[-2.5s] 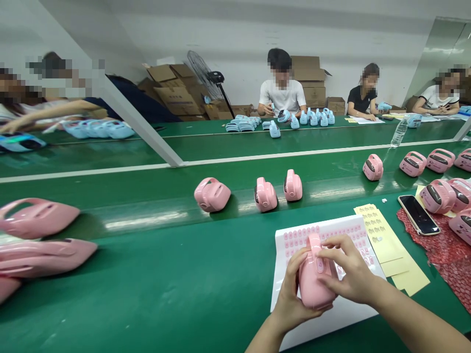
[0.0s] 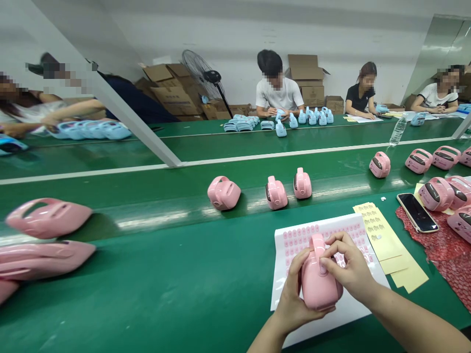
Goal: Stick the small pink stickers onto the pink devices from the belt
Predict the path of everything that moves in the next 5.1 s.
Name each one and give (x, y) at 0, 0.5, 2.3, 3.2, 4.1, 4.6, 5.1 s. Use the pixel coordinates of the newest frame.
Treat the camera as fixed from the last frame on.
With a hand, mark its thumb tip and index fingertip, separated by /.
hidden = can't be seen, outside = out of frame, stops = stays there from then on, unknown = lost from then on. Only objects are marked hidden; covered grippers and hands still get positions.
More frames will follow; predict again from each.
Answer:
pink device with handle: (320, 277) (319, 284) (355, 171) stops
pink device with handle: (302, 183) (302, 183) (330, 263) (317, 263) (326, 257) (322, 256) (318, 253)
left hand: (331, 310)/(306, 255) (315, 339)/(300, 252) (311, 274)/(312, 245) (297, 255)/(305, 240) (315, 247)/(307, 234) (314, 246)/(305, 234) (307, 242)/(303, 232)
right hand: (322, 260)/(323, 264) (325, 256)/(328, 254) (347, 248)/(346, 263) (380, 232)/(379, 237) (337, 252)/(342, 254) (330, 252)/(332, 254) (339, 254)/(338, 255)

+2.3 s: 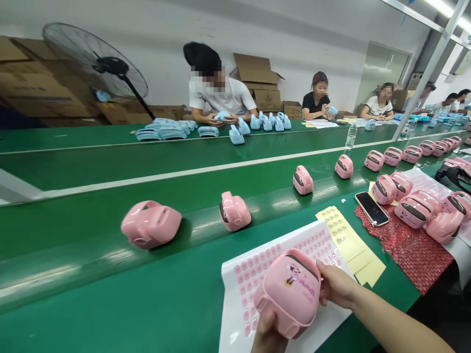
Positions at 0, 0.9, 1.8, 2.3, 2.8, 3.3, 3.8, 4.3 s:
pink device with handle: (289, 291) (274, 297) (281, 288) (274, 291) (272, 285) (228, 317) (217, 325) (228, 311)
left hand: (270, 312)/(272, 272) (249, 292)/(263, 268) (272, 276)/(265, 260) (270, 275)/(262, 261) (262, 272)/(259, 260) (188, 338)/(203, 300) (185, 338)/(217, 289) (218, 308)/(232, 280)
right hand: (312, 264)/(312, 282) (345, 237)/(345, 242) (299, 274)/(305, 274) (291, 277)/(294, 277) (300, 276)/(298, 278) (349, 227)/(347, 228) (283, 248)/(277, 245) (255, 288)/(262, 292)

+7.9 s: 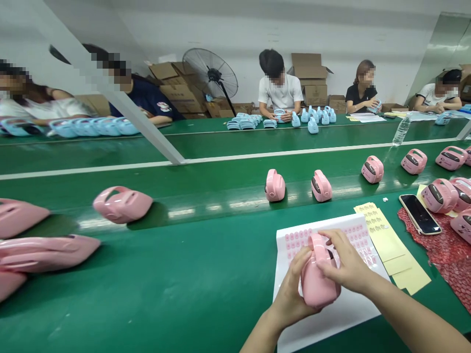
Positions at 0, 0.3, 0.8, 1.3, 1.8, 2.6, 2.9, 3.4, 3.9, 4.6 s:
pink device with handle: (319, 275) (327, 289) (354, 167) stops
pink device with handle: (321, 186) (321, 186) (321, 186) (322, 183) (313, 237) (306, 257) (308, 256) (310, 258) (322, 249) (318, 249)
left hand: (324, 300)/(309, 254) (321, 344)/(305, 249) (327, 270)/(327, 256) (324, 267)/(326, 259) (296, 276)/(301, 246) (291, 261)/(293, 241) (287, 254)/(291, 236) (289, 251)/(296, 238) (310, 240)/(304, 228) (311, 242)/(301, 228)
right hand: (318, 261)/(315, 236) (327, 258)/(333, 261) (360, 172)/(360, 175) (328, 175)/(331, 171) (332, 216)/(326, 226) (384, 225)/(383, 227) (385, 225)/(384, 227) (380, 224)/(383, 228) (341, 242)/(343, 243) (329, 247)/(330, 251)

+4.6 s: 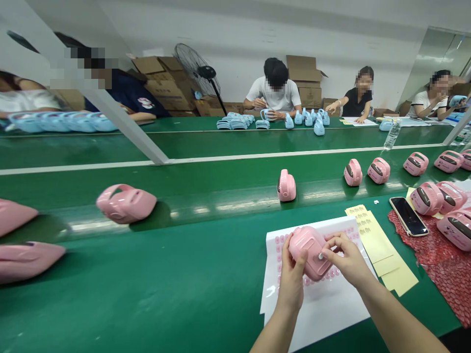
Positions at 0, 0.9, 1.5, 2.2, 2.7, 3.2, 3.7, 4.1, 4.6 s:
pink device with handle: (310, 253) (284, 262) (256, 283) (277, 265) (277, 265) (263, 274) (282, 275) (299, 279) (300, 281)
left hand: (302, 246)/(293, 232) (268, 259)/(272, 242) (230, 297)/(253, 262) (253, 273)/(283, 243) (250, 275)/(282, 246) (240, 288)/(264, 259) (293, 298)/(269, 256) (302, 303)/(294, 261) (302, 305)/(296, 264)
right hand: (321, 250)/(322, 255) (370, 222)/(370, 227) (304, 235)/(299, 233) (291, 262)/(294, 264) (292, 259)/(298, 264) (305, 232)/(302, 225) (306, 232)/(308, 236) (299, 271)/(303, 272) (305, 271)/(304, 275)

